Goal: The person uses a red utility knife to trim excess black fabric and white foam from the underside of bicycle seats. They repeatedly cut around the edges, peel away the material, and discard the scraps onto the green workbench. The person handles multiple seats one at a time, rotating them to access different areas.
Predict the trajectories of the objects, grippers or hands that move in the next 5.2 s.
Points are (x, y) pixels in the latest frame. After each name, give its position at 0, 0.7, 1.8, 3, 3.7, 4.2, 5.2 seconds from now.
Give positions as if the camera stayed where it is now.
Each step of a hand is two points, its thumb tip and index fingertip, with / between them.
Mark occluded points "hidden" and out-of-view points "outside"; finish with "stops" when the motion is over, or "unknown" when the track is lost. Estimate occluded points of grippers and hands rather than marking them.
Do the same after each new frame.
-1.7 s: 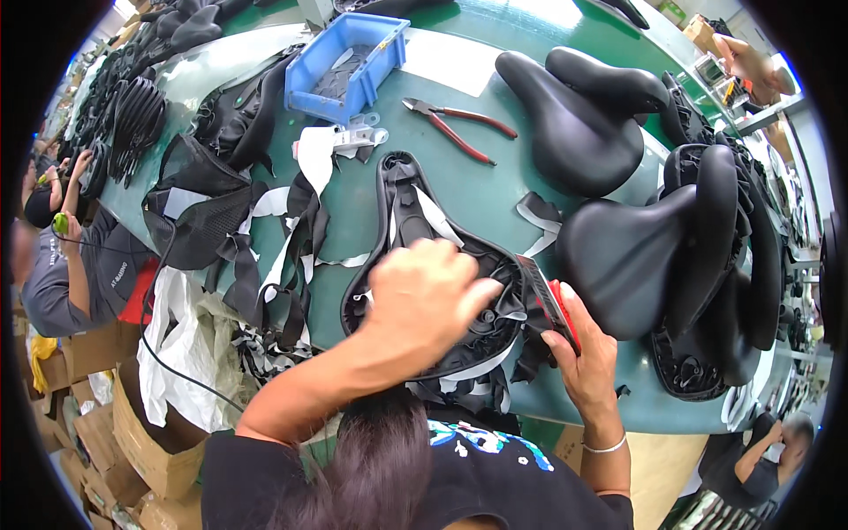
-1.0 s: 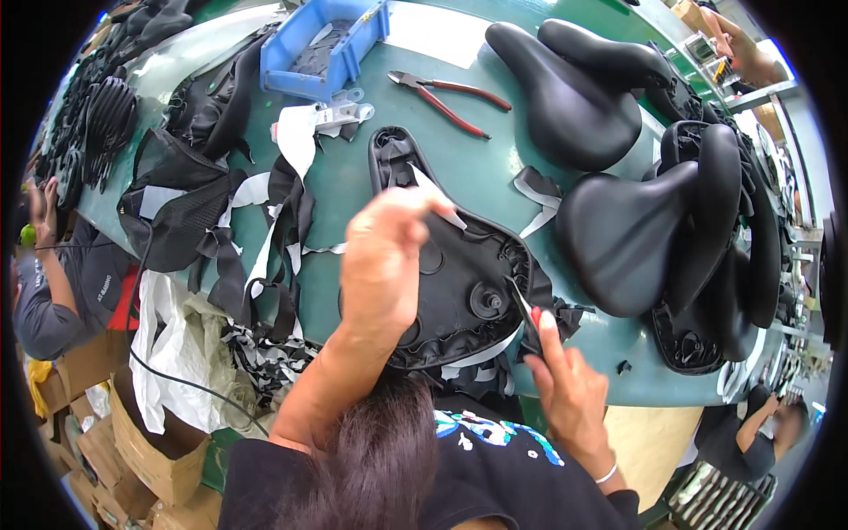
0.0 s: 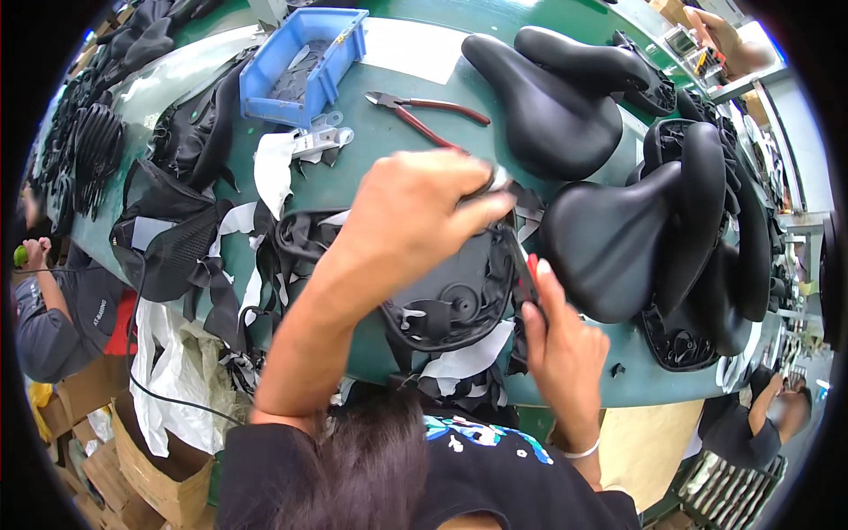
red utility knife: (531, 276) (523, 253) (541, 378) (646, 225) (518, 275) (508, 345) (499, 258)
black bicycle seat: (417, 276) (445, 319) (447, 323) (447, 323) hidden hidden hidden
black bicycle seat: (586, 61) (586, 61) (586, 61) outside (412, 285) (405, 300) (413, 316)
black and white fabric strip: (490, 183) (327, 272) (193, 164) hidden hidden hidden hidden
black and white fabric strip: hidden hidden hidden hidden hidden (439, 236) (427, 214)
left hand: (491, 211)/(472, 210) (270, 222)/(334, 250) (228, 167)/(240, 156) outside (414, 176)/(418, 166) (362, 209)/(361, 201) (460, 237)/(447, 246)
right hand: (526, 311)/(543, 261) (566, 275)/(538, 240) (516, 407)/(526, 380) (616, 236)/(632, 223) (551, 305)/(538, 268) (512, 373)/(525, 324) (532, 306)/(512, 260)

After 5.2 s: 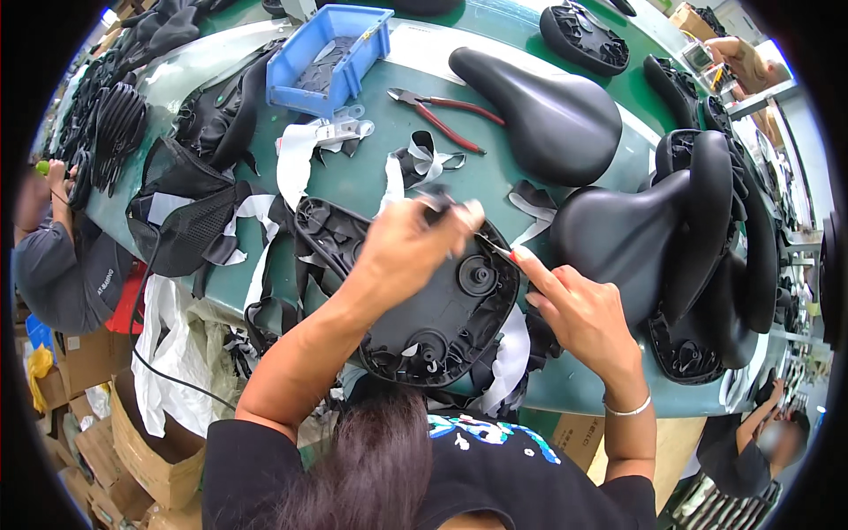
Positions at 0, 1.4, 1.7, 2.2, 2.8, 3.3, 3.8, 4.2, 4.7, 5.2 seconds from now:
red utility knife: (510, 253) (515, 220) (585, 238) (527, 268) (514, 253) (554, 315) (537, 301) (635, 0) (537, 23) (572, 298)
black bicycle seat: (424, 298) (427, 287) (423, 276) (428, 280) (451, 328) (464, 328) (428, 328) outside outside outside
black bicycle seat: (584, 37) (584, 37) (584, 37) (584, 37) (584, 37) (584, 37) (584, 37) (584, 37) outside (433, 250)
black and white fabric strip: hidden hidden (525, 261) (499, 229) (392, 250) (485, 224) (403, 174) (403, 174) hidden hidden
left hand: (474, 227)/(461, 237) (423, 216)/(402, 210) (427, 213)/(410, 196) (485, 231)/(484, 229) (285, 189)/(314, 218) (474, 100)/(473, 158) (421, 243)/(385, 212) (367, 63)/(400, 69) (433, 137)/(435, 149) (413, 191)/(419, 179)
right hand: (540, 303)/(523, 254) (507, 253)/(524, 205) (543, 269)/(551, 229) (540, 311)/(540, 261) (554, 289)/(520, 244) (571, 349)/(566, 298) (502, 335)/(556, 267) outside (521, 14)/(530, 18) (549, 330)/(560, 283)

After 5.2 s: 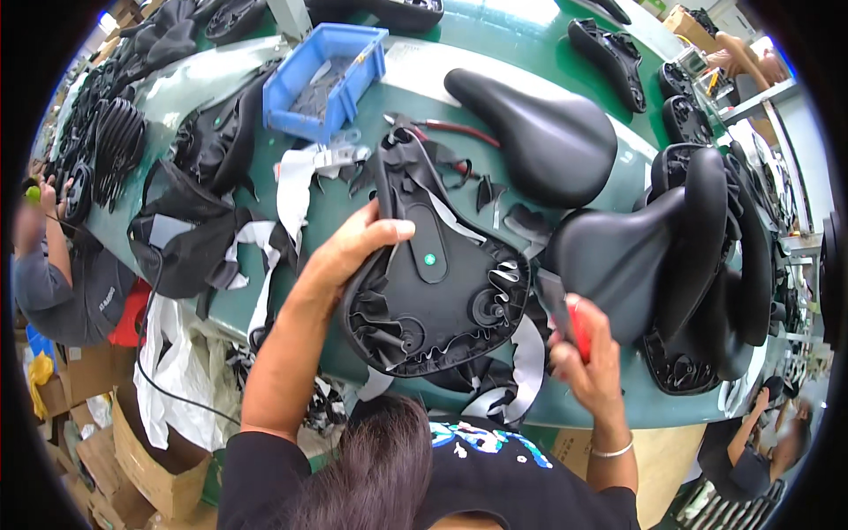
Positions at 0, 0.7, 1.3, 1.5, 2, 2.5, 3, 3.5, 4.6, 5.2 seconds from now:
red utility knife: (567, 321) (533, 307) (566, 248) (513, 262) (527, 345) (519, 345) (539, 290) (533, 291) (516, 314) (527, 276)
black bicycle seat: (432, 276) (427, 286) (418, 321) (417, 333) (429, 333) (426, 308) (444, 343) (444, 344) (388, 336) (424, 277)
black and white fabric strip: hidden hidden (516, 271) (486, 283) (424, 254) (451, 209) (251, 298) hidden hidden hidden
left hand: (411, 222)/(418, 205) (427, 222)/(426, 220) (366, 292)/(330, 259) (468, 290)/(460, 258) (393, 194)/(423, 237) (422, 159)/(421, 184) (130, 260)/(179, 317) (449, 324)/(434, 317) (232, 240)/(238, 250) (409, 329)/(385, 275)
right hand: (545, 352)/(556, 306) (548, 345)/(532, 304) (529, 275)/(558, 216) (500, 297)/(529, 225) (535, 368)/(540, 321) (526, 365)/(536, 317) (567, 321)/(544, 280) (550, 314)/(528, 266) (543, 345)/(518, 294) (531, 316)/(532, 267)

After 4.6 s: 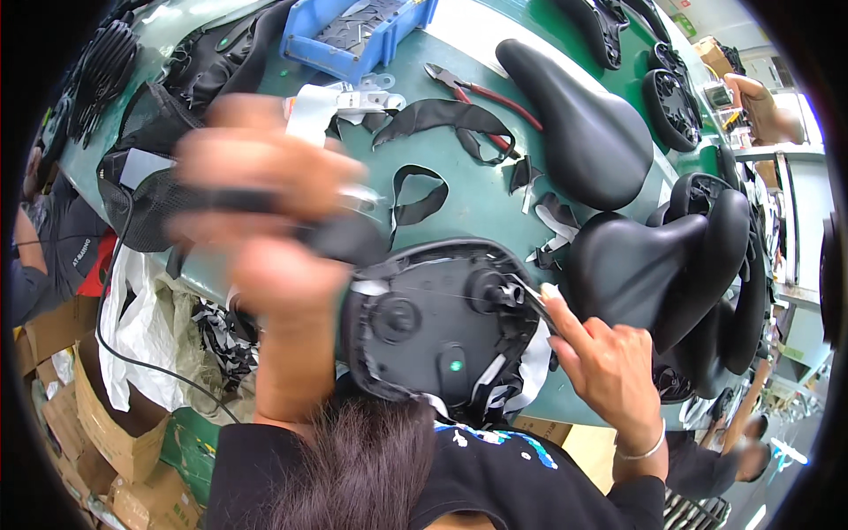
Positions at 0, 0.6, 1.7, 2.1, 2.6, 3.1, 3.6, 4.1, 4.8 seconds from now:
red utility knife: (541, 307) (553, 268) (599, 272) (572, 201) (579, 301) (736, 48) (657, 94) outside (610, 11)
black bicycle seat: (440, 329) (452, 253) (422, 266) (459, 250) (459, 231) (520, 11) outside stops
black bicycle seat: (596, 24) (596, 24) (596, 24) (596, 24) (596, 24) (596, 24) outside hidden (172, 32)
black bicycle seat: (672, 110) (672, 110) (672, 110) (672, 110) (672, 110) (672, 110) (624, 62) outside outside
left hand: (249, 178)/(251, 193) (435, 312)/(407, 243) (343, 265)/(393, 226) (520, 217)/(519, 186) (266, 101)/(329, 103) outside outside unknown
right hand: (560, 342)/(550, 289) (548, 309)/(561, 261) (547, 283)/(582, 227) (560, 238)/(586, 184) (544, 317)/(570, 273) (698, 45)/(708, 47) (648, 85)/(648, 89) outside (594, 1)/(604, 1)

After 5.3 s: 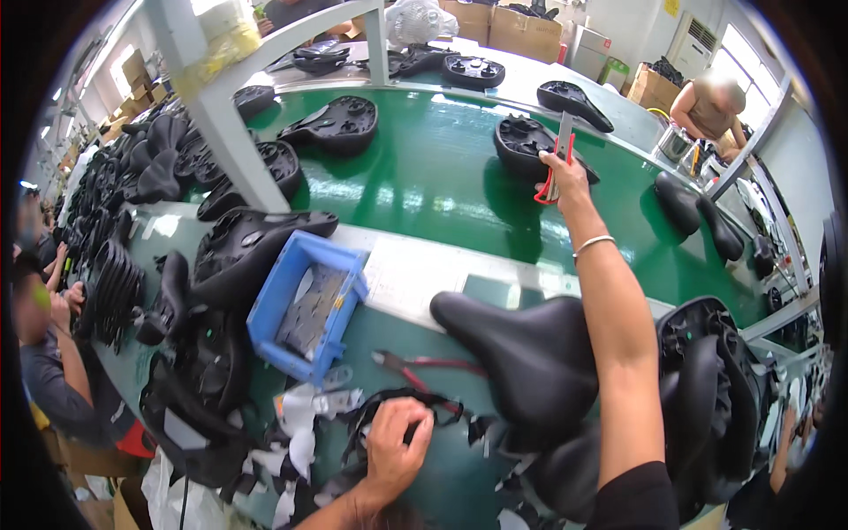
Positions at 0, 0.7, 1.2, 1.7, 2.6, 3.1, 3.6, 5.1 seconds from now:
red utility knife: (558, 162) (526, 475) (509, 504) (495, 497) outside (515, 482) (547, 512) (613, 349)
black bicycle seat: (537, 148) (421, 525) outside outside outside outside outside (482, 317)
black and white fabric strip: hidden hidden hidden (475, 510) (398, 518) (404, 457) outside hidden
left hand: (429, 422)/(425, 417) (378, 475)/(391, 453) (401, 463)/(399, 453) (365, 509)/(355, 484) (402, 504)/(413, 503) (378, 452)/(404, 434) (188, 509)/outside (452, 361)/(458, 370)
right hand: (541, 155)/(550, 156) (511, 497)/(526, 466) (522, 527)/(513, 506) (495, 512)/(513, 482) outside/(519, 522) (536, 508)/(523, 482) (568, 528)/(554, 502) (598, 351)/(598, 325)

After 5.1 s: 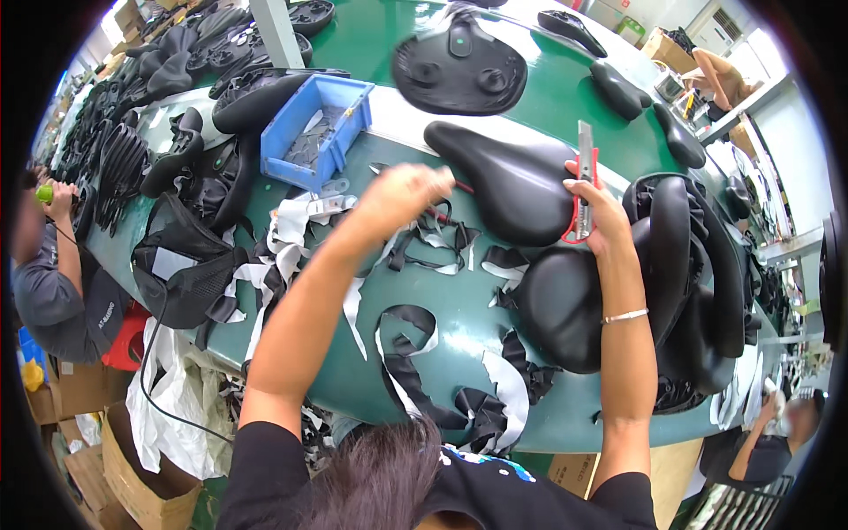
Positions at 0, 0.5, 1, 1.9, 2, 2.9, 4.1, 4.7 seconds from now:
red utility knife: (583, 188) (513, 371) (494, 342) (514, 318) (514, 329) (492, 311) (500, 302) (477, 372)
black bicycle seat: (458, 69) (417, 83) stops
black bicycle seat: (514, 183) (406, 310) (397, 317) (397, 352) (398, 352) (376, 295) (407, 342) (401, 342)
black fabric strip: hidden hidden hidden hidden hidden hidden (429, 290) (402, 284)
left hand: (434, 160)/(439, 187) (371, 259)/(384, 239) (390, 253)/(390, 250) (452, 321)/(444, 314) (455, 323)/(445, 318) (361, 300)/(353, 242) (456, 448)/(461, 445) (377, 252)/(378, 272)
right hand: (569, 184)/(568, 169) (485, 396)/(486, 353) (501, 375)/(495, 332) (492, 347)/(507, 293) (508, 352)/(509, 305) (494, 335)/(494, 292) (495, 320)/(505, 286) (485, 403)/(490, 356)

